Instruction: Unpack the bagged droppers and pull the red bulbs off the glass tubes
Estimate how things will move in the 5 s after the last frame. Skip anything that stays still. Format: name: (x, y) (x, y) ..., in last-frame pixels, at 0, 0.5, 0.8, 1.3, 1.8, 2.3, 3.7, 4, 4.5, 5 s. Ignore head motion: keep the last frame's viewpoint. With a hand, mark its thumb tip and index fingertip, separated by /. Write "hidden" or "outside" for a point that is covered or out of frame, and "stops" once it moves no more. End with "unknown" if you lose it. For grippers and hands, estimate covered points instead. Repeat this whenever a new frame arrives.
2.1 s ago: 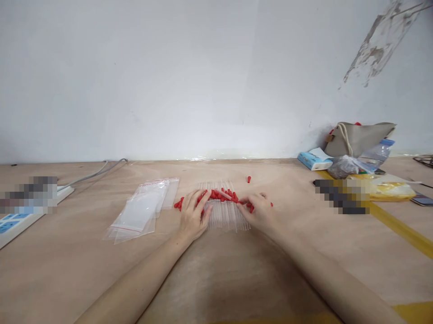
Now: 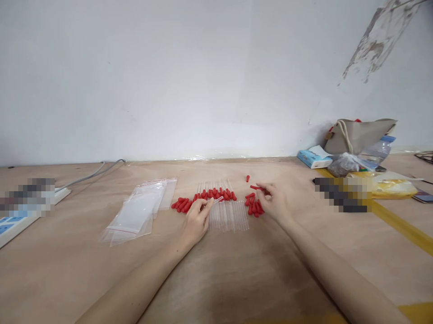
clear glass tube: (216, 200) (220, 211) (222, 215) hidden hidden hidden hidden hidden hidden hidden
red rubber bulb: hidden hidden hidden hidden (227, 191) (228, 218) (232, 228) (239, 209) (257, 189) (248, 195)
clear glass tube: hidden hidden hidden hidden (222, 185) (215, 215) (219, 228) (212, 215) (218, 205) (222, 215)
left hand: (207, 211)/(216, 199) (219, 218)/(226, 216) (226, 225)/(227, 216) (224, 223)/(225, 211) (214, 218)/(218, 211) (217, 216)/(222, 210) (217, 225)/(220, 224) (210, 217)/(216, 211) (214, 212)/(222, 208) (228, 225)/(229, 214)
right hand: (257, 190)/(254, 187) (259, 193)/(261, 194) (254, 190)/(260, 196) (234, 191)/(236, 195) (229, 194)/(231, 198) (238, 219)/(236, 219) (236, 228)/(233, 228) (245, 211)/(239, 207) (257, 190)/(258, 189) (251, 191)/(255, 196)

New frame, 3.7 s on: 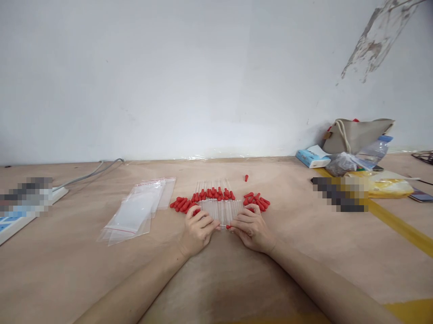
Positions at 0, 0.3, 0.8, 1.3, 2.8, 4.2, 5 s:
red rubber bulb: (230, 227) (238, 208) (256, 188) (247, 195) hidden hidden hidden
clear glass tube: (217, 227) (211, 214) (216, 205) (220, 214) hidden hidden hidden
red rubber bulb: hidden hidden hidden hidden (227, 216) (256, 183) (247, 193)
clear glass tube: hidden hidden hidden hidden (215, 216) (214, 203) (221, 214)
left hand: (216, 224)/(219, 223) (208, 216)/(215, 210) (212, 211)/(220, 207) (226, 224)/(227, 213) (216, 217)/(220, 215) (212, 209)/(220, 207) (234, 244)/(232, 213)
right hand: (234, 227)/(232, 228) (244, 210)/(237, 206) (256, 189)/(256, 189) (250, 191)/(254, 196) (227, 220)/(227, 215) (255, 185)/(257, 184) (247, 189)/(250, 196)

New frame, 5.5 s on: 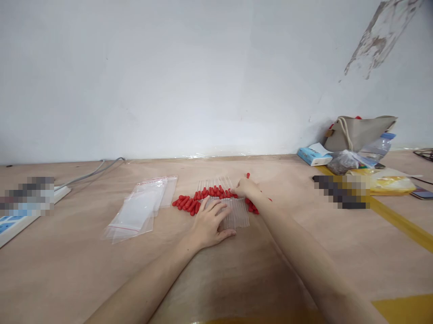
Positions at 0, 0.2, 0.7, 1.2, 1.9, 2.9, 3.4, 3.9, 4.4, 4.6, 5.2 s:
red rubber bulb: (234, 194) (235, 192) (234, 202) (231, 217) (242, 212) (257, 183) (248, 190) hidden hidden hidden hidden
clear glass tube: hidden hidden (221, 193) (220, 217) (212, 215) (219, 204) (221, 212) hidden hidden hidden hidden
red rubber bulb: hidden hidden hidden hidden hidden hidden hidden (232, 192) (236, 186) (239, 204) (233, 217)
clear glass tube: hidden hidden hidden hidden hidden hidden hidden hidden (224, 178) (225, 201) (222, 217)
left hand: (236, 232)/(234, 210) (227, 219)/(225, 204) (218, 210)/(219, 197) (221, 217)/(224, 216) (211, 216)/(217, 215) (219, 212)/(225, 209) (228, 229)/(225, 205) (213, 209)/(214, 208) (211, 208)/(210, 193) (217, 211)/(219, 198) (220, 216)/(223, 217)
right hand: (231, 189)/(236, 189) (235, 192)/(238, 190) (238, 203)/(237, 205) (232, 218)/(232, 216) (244, 213)/(242, 214) (253, 183)/(255, 185) (244, 188)/(250, 197) (232, 188)/(236, 192) (236, 186)/(238, 187) (241, 205)/(240, 197) (235, 217)/(234, 216)

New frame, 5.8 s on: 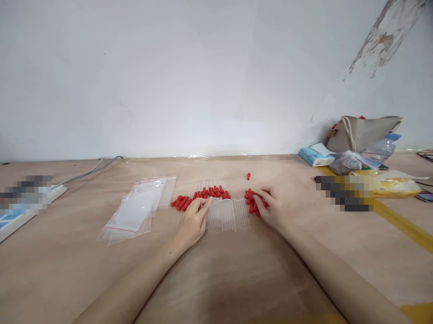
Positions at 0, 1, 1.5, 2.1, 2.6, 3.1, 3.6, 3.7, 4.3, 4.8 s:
clear glass tube: (210, 201) (236, 210) (242, 214) hidden hidden hidden hidden hidden hidden hidden
red rubber bulb: hidden hidden hidden (228, 191) (236, 214) (231, 223) (247, 206) (251, 194) (263, 183) (262, 190)
clear glass tube: hidden hidden hidden hidden (222, 215) (221, 224) (204, 214) (207, 206) (233, 205) (237, 214)
left hand: (206, 211)/(215, 200) (250, 238)/(247, 216) (245, 231)/(247, 215) (209, 213)/(213, 210) (217, 219)/(219, 205) (217, 223)/(220, 222) (204, 215)/(211, 211) (204, 214)/(214, 206) (234, 211)/(240, 212) (247, 229)/(244, 216)
right hand: (259, 197)/(252, 192) (256, 189)/(253, 186) (245, 183)/(244, 182) (227, 187)/(231, 192) (239, 214)/(236, 211) (238, 222)/(233, 222) (250, 211)/(245, 207) (256, 201)/(251, 196) (262, 183)/(266, 184) (261, 190)/(265, 194)

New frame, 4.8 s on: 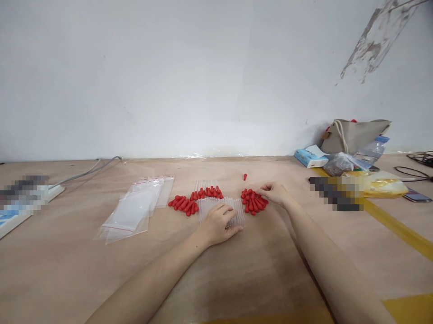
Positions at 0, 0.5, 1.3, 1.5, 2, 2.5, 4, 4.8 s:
red rubber bulb: hidden hidden (227, 188) (229, 208) (229, 221) (229, 227) (265, 194) hidden
clear glass tube: hidden hidden (220, 190) (215, 212) (218, 221) (219, 227) (199, 206) hidden
left hand: (242, 228)/(239, 216) (205, 216)/(208, 214) (202, 214)/(206, 207) (206, 214)/(212, 204) (217, 222)/(219, 220) (213, 225)/(216, 225) (198, 214)/(203, 207) (193, 213)/(202, 208)
right hand: (256, 190)/(261, 194) (256, 182)/(258, 186) (226, 190)/(227, 192) (235, 207)/(232, 204) (231, 222)/(229, 219) (237, 225)/(232, 225) (264, 193)/(263, 193) (212, 189)/(215, 191)

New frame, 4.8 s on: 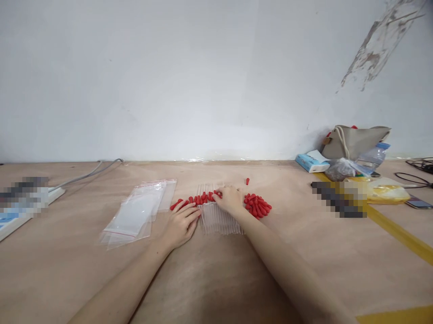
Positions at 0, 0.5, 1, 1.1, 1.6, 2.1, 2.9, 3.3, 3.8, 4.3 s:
red rubber bulb: (218, 193) (216, 193) (219, 189) (221, 190) (225, 221) (226, 234) (264, 184) (254, 195) (253, 196) hidden
clear glass tube: hidden hidden (215, 186) (213, 186) (213, 222) (217, 234) (200, 210) (204, 218) (203, 219) hidden
left hand: (196, 218)/(205, 213) (195, 215)/(203, 210) (195, 214)/(202, 206) (196, 213)/(201, 202) (211, 221)/(215, 220) (209, 229)/(215, 230) (199, 216)/(205, 214) (210, 227)/(211, 220) (206, 223)/(207, 215) (185, 204)/(185, 197)
right hand: (215, 194)/(217, 195) (217, 196)/(213, 193) (220, 192)/(215, 190) (223, 194)/(218, 191) (228, 230)/(225, 220) (228, 235)/(231, 235) (265, 187)/(266, 184) (254, 195)/(255, 196) (255, 194)/(258, 199) (228, 191)/(232, 195)

